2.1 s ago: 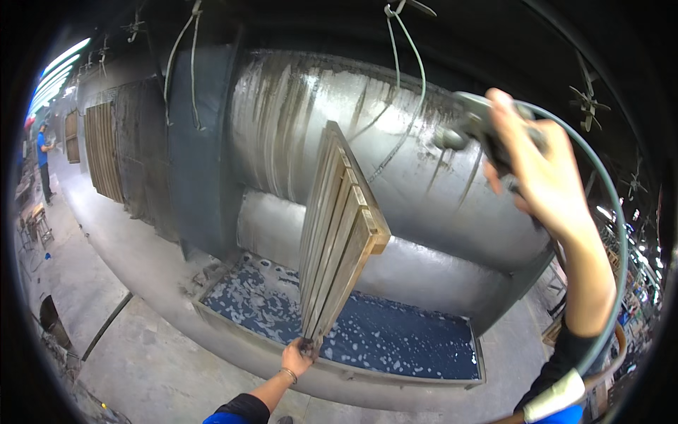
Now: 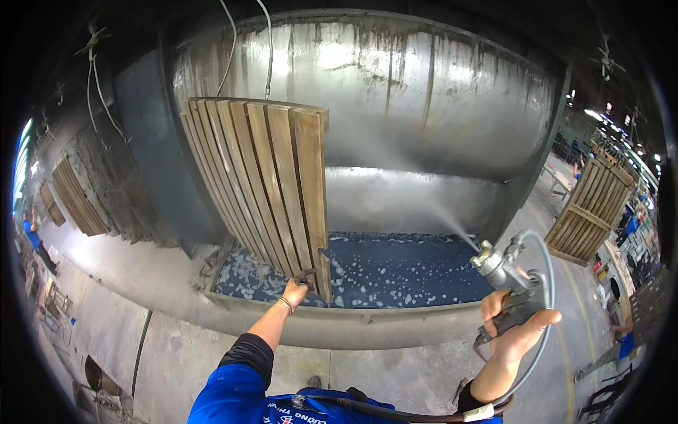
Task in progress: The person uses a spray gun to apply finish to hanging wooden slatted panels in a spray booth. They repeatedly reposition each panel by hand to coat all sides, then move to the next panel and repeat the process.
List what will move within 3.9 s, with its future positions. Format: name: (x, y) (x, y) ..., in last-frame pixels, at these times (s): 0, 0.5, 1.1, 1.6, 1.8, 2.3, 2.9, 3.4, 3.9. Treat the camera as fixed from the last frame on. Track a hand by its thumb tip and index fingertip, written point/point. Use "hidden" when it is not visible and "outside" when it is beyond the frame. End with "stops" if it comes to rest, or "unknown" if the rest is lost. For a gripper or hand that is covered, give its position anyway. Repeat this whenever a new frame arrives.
metal spray gun with hose: (511, 291) (435, 310) (370, 288) (377, 184) (351, 180) (331, 286) (267, 157) (246, 285) (151, 202)
slatted wooden panel: (265, 191) (276, 171) (245, 178) (236, 172) stops
left hand: (308, 287)/(314, 272) (305, 243)/(302, 235) (212, 236)/(195, 242) (194, 228)/(178, 230) (193, 234)/(178, 232) (246, 417)/(234, 411) (227, 373)/(218, 368) (199, 405)/(201, 411) (208, 368)/(211, 372)
right hand: (558, 320)/(511, 273) (443, 367)/(451, 302) (368, 290)/(363, 305) (378, 202)/(396, 175) (342, 210)/(372, 180) (320, 294)/(333, 279) (251, 176)/(285, 140) (232, 288)/(255, 280) (133, 235)/(171, 193)

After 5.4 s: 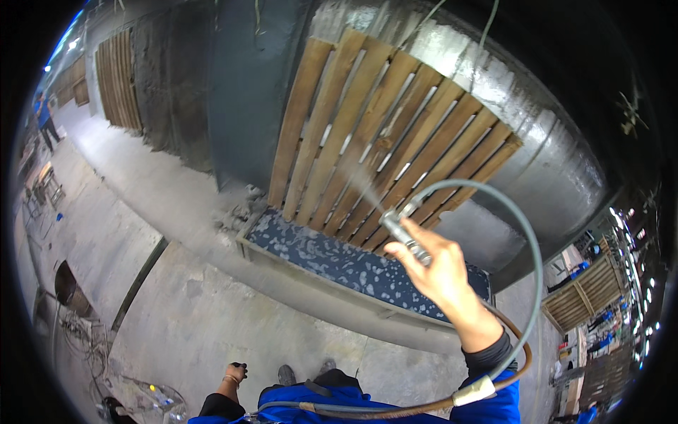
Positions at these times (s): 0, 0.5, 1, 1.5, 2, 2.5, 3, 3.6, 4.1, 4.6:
metal spray gun with hose: (406, 237) (354, 246) (469, 114) (287, 186) (308, 277) (372, 359) (409, 384) outside outside (394, 411)
slatted wooden panel: (379, 148) (379, 148) (379, 148) (379, 148) (379, 148) (379, 148) (357, 151) (324, 160) (332, 163) (293, 136)
left hand: (245, 363)/(246, 367) (244, 401)/(247, 407) (254, 327)/(255, 332) (189, 343)/(191, 347) (176, 337)/(173, 336) (234, 150)/(239, 154) (243, 136)/(260, 144) (251, 207)/(265, 198) (315, 228)/(316, 211) (310, 268)/(308, 252)
right hand: (387, 253)/(408, 220) (342, 257)/(355, 234) (448, 162)/(479, 100) (269, 195)/(297, 179) (297, 275)/(314, 272) (369, 365)/(380, 361) (396, 421)/(422, 379) outside/(454, 414) outside outside/(375, 419)

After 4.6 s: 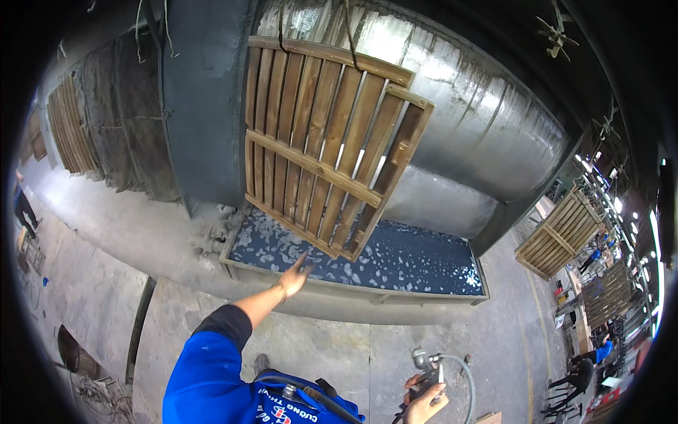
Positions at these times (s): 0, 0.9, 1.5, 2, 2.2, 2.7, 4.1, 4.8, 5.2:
metal spray gun with hose: (429, 371) (364, 311) (326, 286) (367, 303) (395, 320) (407, 353) (516, 330) (545, 324) (540, 333)
left hand: (310, 267)/(303, 253) (220, 324)/(212, 320) (191, 361)/(187, 366) (226, 330)/(222, 333) (236, 328)/(228, 333) (324, 304)/(321, 310) (498, 308)/(495, 305) (512, 302)/(509, 300) (464, 313)/(456, 309)
right hand: (439, 381)/(416, 383) (372, 312)/(357, 325) (333, 284)/(321, 300) (373, 308)/(359, 317) (403, 337)/(387, 328) (418, 355)/(402, 359) (519, 332)/(515, 332) (547, 322)/(541, 328) (542, 330)/(535, 345)

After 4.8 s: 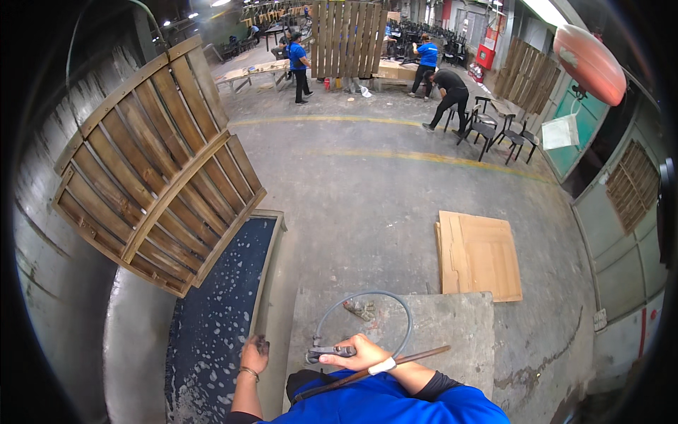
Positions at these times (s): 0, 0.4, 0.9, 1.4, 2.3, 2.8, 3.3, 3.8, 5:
metal spray gun with hose: (329, 352) (347, 332) (336, 328) (328, 331) (333, 309) (279, 307) (277, 309) (328, 341) (467, 404)
slatted wooden panel: (164, 185) (164, 185) (164, 185) (164, 185) (164, 185) (164, 185) (164, 185) (157, 214) (281, 334)
left hand: (266, 343)/(263, 339) (272, 391)/(266, 394) (282, 354)/(278, 356) (273, 361)/(270, 364) (272, 346)/(269, 348) (238, 329)/(242, 328) (167, 294)/(159, 297) (192, 306)/(186, 302) (333, 406)/(307, 385)
right hand: (325, 359)/(333, 356) (341, 345)/(367, 344) (325, 334)/(343, 336) (319, 340)/(332, 340) (321, 315)/(334, 307) (282, 303)/(293, 315) (279, 305)/(283, 315) (324, 341)/(324, 350) (484, 402)/(460, 410)

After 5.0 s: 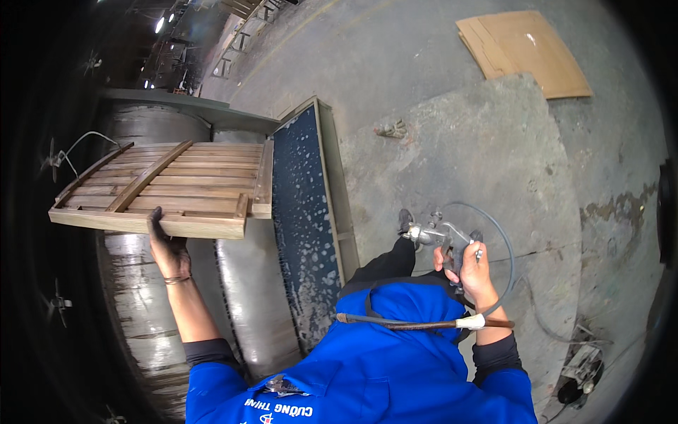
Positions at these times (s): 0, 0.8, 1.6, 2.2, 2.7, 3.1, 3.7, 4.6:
metal spray gun with hose: (443, 240) (434, 179) (475, 233) (446, 208) (252, 183) (175, 184) (102, 263) (124, 195)
slatted wooden panel: (164, 182) (153, 191) (179, 185) (170, 214) (163, 241) (149, 261) (150, 278) (142, 290)
left hand: (152, 212)/(159, 205) (72, 252)/(83, 230) (160, 207)/(170, 203) (217, 224)/(216, 232) (212, 281)/(212, 281) (199, 309)/(203, 306) (175, 334)/(181, 328) (191, 342)/(193, 337)
right hand: (475, 239)/(441, 253) (447, 169)/(425, 180) (514, 226)/(466, 250) (459, 205)/(448, 222) (245, 180)/(276, 188) (133, 176)/(189, 173) (55, 272)/(113, 247) (99, 187)/(139, 189)

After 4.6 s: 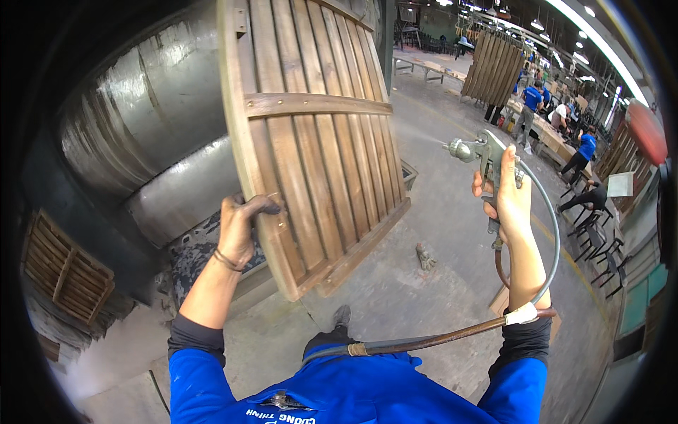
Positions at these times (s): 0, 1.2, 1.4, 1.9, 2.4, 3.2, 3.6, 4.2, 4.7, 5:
metal spray gun with hose: (487, 159) (358, 88) (348, 76) (404, 71) (405, 57) (371, 79) (360, 100) (376, 123) (389, 121) (400, 115)
slatted wooden panel: (318, 119) (279, 115) (287, 112) (283, 117) (283, 98) (283, 91) (286, 97) (284, 101) stops
left hand: (266, 205)/(274, 206) (254, 194)/(249, 186) (268, 188)/(262, 181) (260, 188)/(255, 183) (224, 125)/(210, 118) (235, 127)/(221, 121) (230, 126)/(216, 119) (229, 125)/(212, 121) (223, 127)/(210, 120) (221, 129)/(208, 123)
right hand: (510, 146)/(485, 171) (371, 70)/(359, 98) (354, 61)/(354, 82) (404, 65)/(404, 83) (411, 56)/(401, 66) (378, 80)/(372, 79) (369, 102)/(360, 101) (380, 122)/(376, 126) (393, 119)/(389, 129) (402, 115)/(400, 128)

